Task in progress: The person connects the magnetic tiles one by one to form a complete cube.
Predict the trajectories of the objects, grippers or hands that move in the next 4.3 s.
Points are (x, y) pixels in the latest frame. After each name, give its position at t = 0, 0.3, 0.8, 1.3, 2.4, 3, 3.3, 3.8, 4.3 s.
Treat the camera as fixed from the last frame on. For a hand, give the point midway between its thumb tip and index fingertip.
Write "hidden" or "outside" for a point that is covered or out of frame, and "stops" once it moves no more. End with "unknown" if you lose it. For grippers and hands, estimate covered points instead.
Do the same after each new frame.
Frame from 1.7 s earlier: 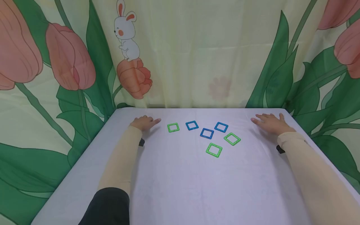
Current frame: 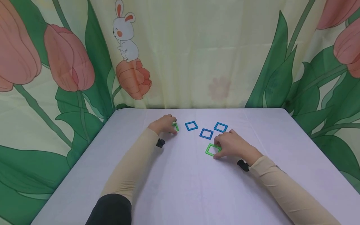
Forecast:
green square magnetic tile: (175, 127) (175, 127) (175, 128) (175, 128) (188, 137) (194, 141) (197, 141) (205, 142) (207, 143)
left hand: (179, 128) (177, 129) (176, 129) (177, 129) (190, 137) (197, 141) (200, 141) (207, 143) (210, 144)

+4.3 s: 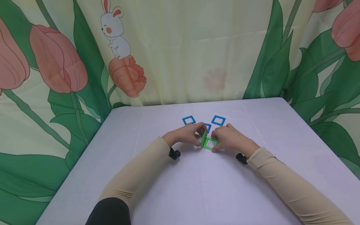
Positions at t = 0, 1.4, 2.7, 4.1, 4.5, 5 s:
green square magnetic tile: hidden (230, 125) (216, 130) (212, 136) stops
right hand: (214, 147) (235, 130) (219, 130) (213, 135) (212, 135) (216, 119)

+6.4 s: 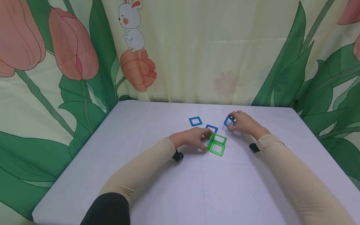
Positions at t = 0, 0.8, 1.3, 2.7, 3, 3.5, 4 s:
blue square magnetic tile: (229, 121) (233, 134) (230, 146) (225, 145) stops
left hand: (213, 143) (212, 144) (213, 144) (210, 137) (203, 124) (196, 120) (196, 121)
right hand: (231, 122) (235, 136) (232, 146) (227, 146) stops

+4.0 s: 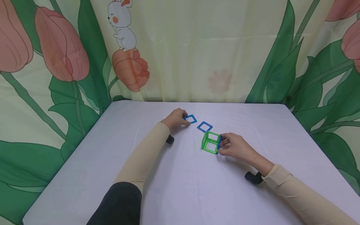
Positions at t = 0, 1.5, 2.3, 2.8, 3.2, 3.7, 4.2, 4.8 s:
blue square magnetic tile: (190, 119) (208, 146) stops
left hand: (190, 120) (209, 144) (213, 146) (212, 147) (211, 130) (205, 123) (206, 127) (205, 127)

